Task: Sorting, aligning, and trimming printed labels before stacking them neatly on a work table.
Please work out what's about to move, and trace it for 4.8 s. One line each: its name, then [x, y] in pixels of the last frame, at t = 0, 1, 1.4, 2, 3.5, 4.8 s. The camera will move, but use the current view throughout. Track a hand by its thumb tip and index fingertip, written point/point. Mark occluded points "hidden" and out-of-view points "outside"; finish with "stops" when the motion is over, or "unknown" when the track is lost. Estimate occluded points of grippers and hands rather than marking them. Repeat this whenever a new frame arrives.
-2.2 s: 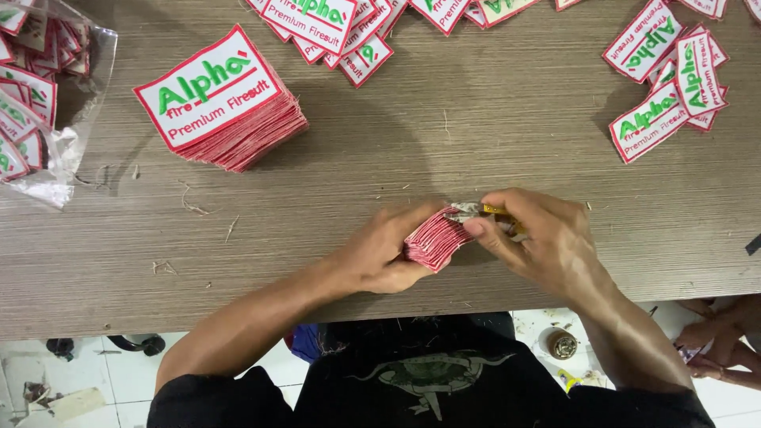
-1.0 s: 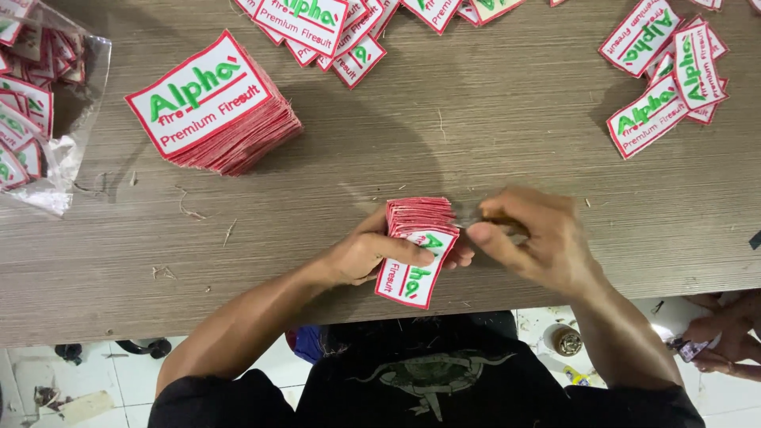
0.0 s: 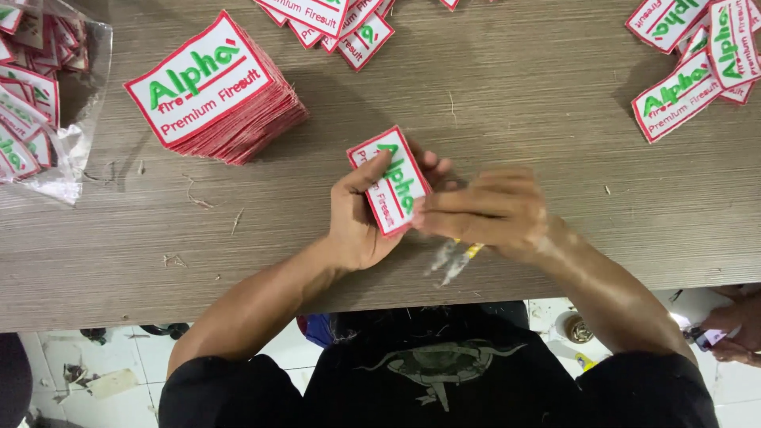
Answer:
yellow thread snips: [461, 257] [543, 107] [402, 103] [362, 177] [289, 76] [525, 74]
short stack of small Alpha labels: [390, 181] [445, 233] [443, 317] [438, 320] [438, 321] [438, 184]
left hand: [390, 148]/[421, 138] [448, 260]/[464, 207] [420, 330]/[470, 303] [422, 347]/[476, 317] [413, 341]/[470, 314] [444, 204]/[433, 152]
right hand: [455, 235]/[429, 210] [531, 116]/[551, 98] [353, 108]/[360, 86] [339, 193]/[334, 183] [271, 91]/[288, 71] [526, 80]/[532, 59]

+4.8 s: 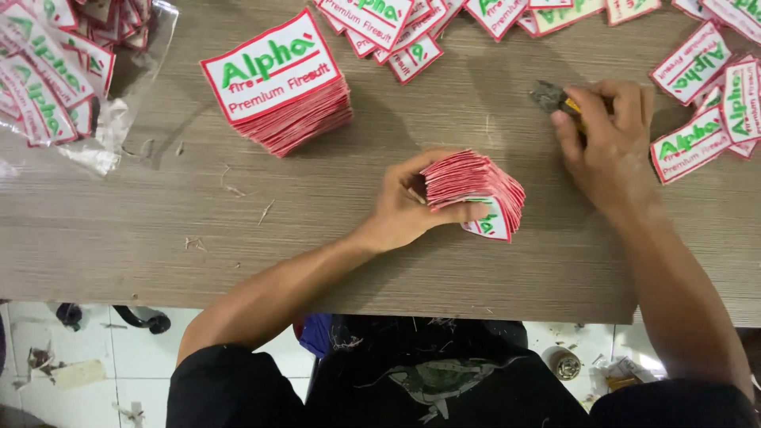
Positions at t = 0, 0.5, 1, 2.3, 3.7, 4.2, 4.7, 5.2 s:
short stack of small Alpha labels: [476, 193] [528, 148] [563, 163] [426, 197] [335, 150] [324, 157] [319, 158] [319, 162]
left hand: [481, 212]/[474, 162] [431, 161]/[417, 103] [474, 211]/[473, 152] [409, 215]/[402, 171] [235, 219]/[246, 178] [218, 196]/[274, 138] [166, 183]/[210, 123] [190, 176]/[251, 100]
right hand: [562, 109]/[569, 91] [553, 175]/[562, 114] [546, 186]/[558, 141] [443, 211]/[435, 165] [353, 129]/[362, 97] [360, 135]/[364, 110] [377, 80]/[364, 76] [369, 71]/[312, 70]

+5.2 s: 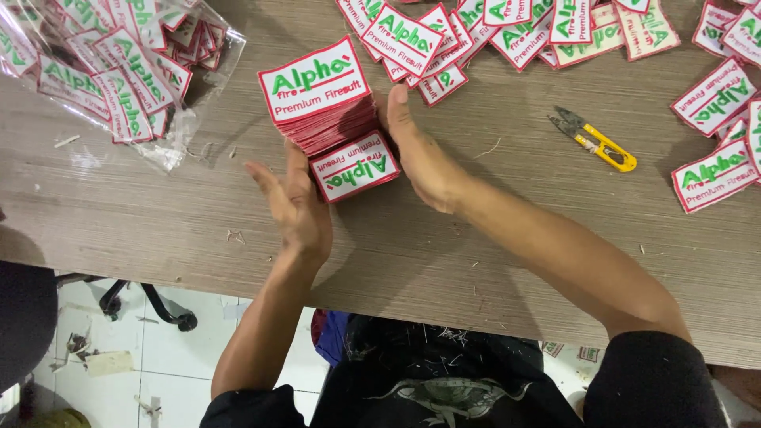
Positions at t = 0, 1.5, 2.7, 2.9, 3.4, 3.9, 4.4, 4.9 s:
yellow thread snips: [593, 139] [593, 139] [593, 139] [593, 139] [593, 139] [589, 208] [704, 252] [723, 244]
thin bunch of small Alpha labels: hidden [557, 60] [557, 60] [557, 60] [557, 60] [525, 122] [510, 131] [521, 222]
loose heap of Alpha labels: [458, 36] [458, 36] [458, 36] [552, 50] [547, 89] [511, 100] stops
left hand: [248, 170]/[302, 112] [416, 292]/[428, 253] [416, 271]/[410, 220] [454, 284]/[459, 245] [482, 276]/[491, 228] [580, 243]/[588, 184] [535, 127]/[538, 85] [529, 212]/[522, 193]
right hand: [405, 88]/[356, 89] outside [749, 70]/outside [609, 86]/[619, 22] [645, 168]/[643, 144] [616, 225]/[626, 217] [727, 270]/[737, 276] [549, 246]/[550, 223]

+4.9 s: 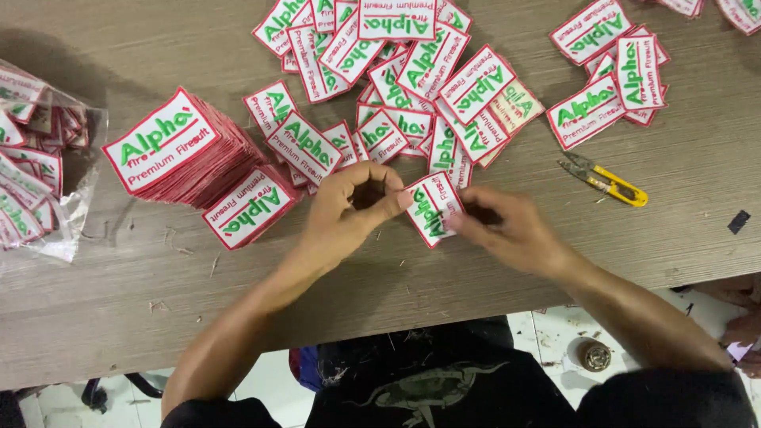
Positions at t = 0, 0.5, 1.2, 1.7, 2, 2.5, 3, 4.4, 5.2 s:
thin bunch of small Alpha labels: [434, 208] [385, 233] [379, 214] [376, 214] [384, 222] [384, 225] [385, 224] [384, 224] [380, 228]
small Alpha label: hidden hidden [481, 138] [507, 119] [470, 161] [453, 157] [410, 196] [381, 215] [377, 219]
small Alpha label: hidden hidden hidden [450, 125] [430, 197] [399, 190] [393, 177] hidden hidden
large Alpha label: hidden hidden hidden hidden hidden hidden hidden [464, 156] [498, 115]
left hand: [412, 203]/[404, 186] [374, 199]/[410, 202] [309, 194]/[403, 176] [345, 201]/[392, 186] [348, 193]/[398, 202] [402, 222]/[399, 184] [403, 234]/[396, 186] [385, 231]/[400, 189] [386, 237]/[395, 193]
right hand: [452, 227]/[449, 204] [466, 128]/[498, 104] [491, 139]/[486, 139] [508, 126]/[498, 113] [480, 156]/[478, 148] [462, 162]/[467, 156] [436, 194]/[437, 189] [490, 152]/[487, 156] [520, 122]/[520, 121]

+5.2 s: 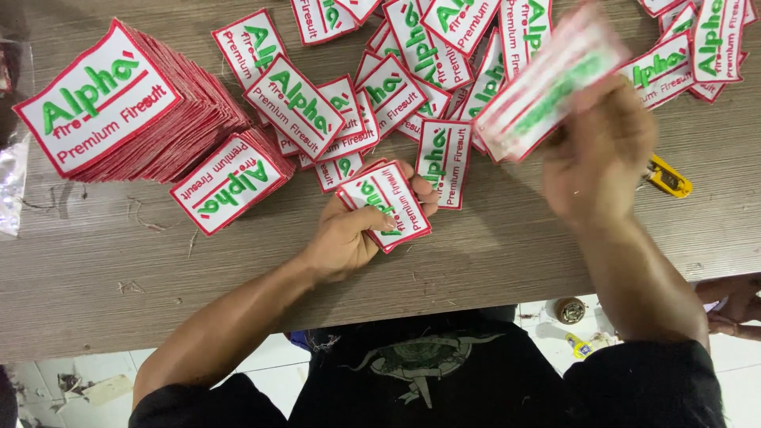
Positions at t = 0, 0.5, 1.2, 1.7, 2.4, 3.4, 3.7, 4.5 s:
thin bunch of small Alpha labels: [384, 206] [368, 203] [417, 250] [404, 265] [335, 192] [336, 187] [356, 187] [360, 239]
small Alpha label: [385, 204] [370, 203] hidden hidden hidden hidden hidden hidden
small Alpha label: [442, 163] [441, 164] [414, 241] hidden hidden hidden hidden hidden
small Alpha label: hidden hidden hidden hidden [415, 115] [422, 172] [391, 188] [364, 243]
small Alpha label: hidden hidden hidden hidden [330, 110] [330, 110] [330, 110] [332, 85]
loose heap of Alpha labels: [392, 71] [392, 71] [392, 71] [342, 73] [344, 68] stops
left hand: [395, 226]/[408, 174] [370, 186]/[391, 182] [441, 250]/[462, 228] [435, 306]/[434, 269] [355, 174]/[347, 165] [319, 161]/[357, 150] [401, 205]/[382, 155] [398, 258]/[390, 237]
right hand: [579, 96]/[578, 94] [441, 160]/[468, 114] [417, 165]/[407, 146] [357, 174]/[343, 148] [402, 143]/[422, 67] [441, 150]/[442, 154] [411, 168]/[415, 173] [369, 89]/[385, 87]

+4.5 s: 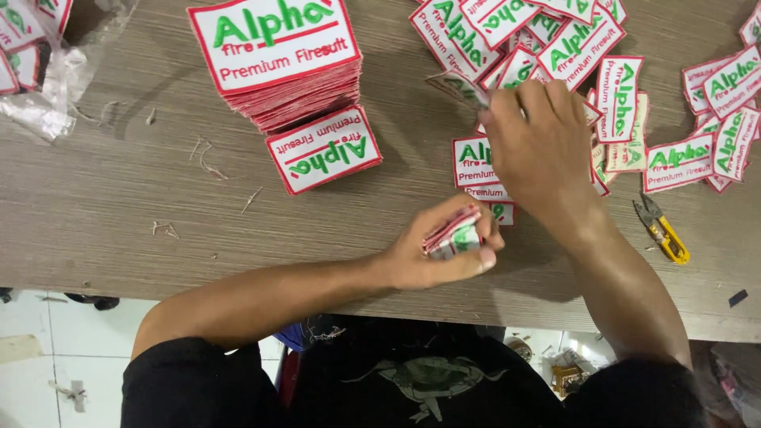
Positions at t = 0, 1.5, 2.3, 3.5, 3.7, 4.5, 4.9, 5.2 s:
thin bunch of small Alpha labels: [453, 233] [457, 195] [449, 222] [450, 199] [453, 213] [435, 185] stops
small Alpha label: [457, 238] [461, 199] hidden hidden hidden hidden hidden hidden
small Alpha label: [461, 90] [584, 197] [455, 224] hidden hidden hidden hidden hidden
small Alpha label: [482, 159] [482, 159] [482, 159] [452, 199] [455, 213] [438, 188] [438, 189] hidden
small Alpha label: hidden hidden hidden hidden hidden [522, 149] [510, 175] [458, 190]
left hand: [489, 258]/[486, 237] [468, 177]/[484, 163] [471, 215]/[475, 185] [469, 187]/[484, 166] [471, 213]/[482, 191] [467, 182]/[450, 159] [446, 166]/[447, 153] [468, 181]/[465, 160]
right hand: [488, 103]/[502, 106] [596, 212]/[608, 242] [456, 248]/[451, 196] [492, 188]/[507, 165] [458, 271]/[435, 185] [536, 166]/[545, 157] [545, 177]/[541, 177] [492, 193]/[477, 184]

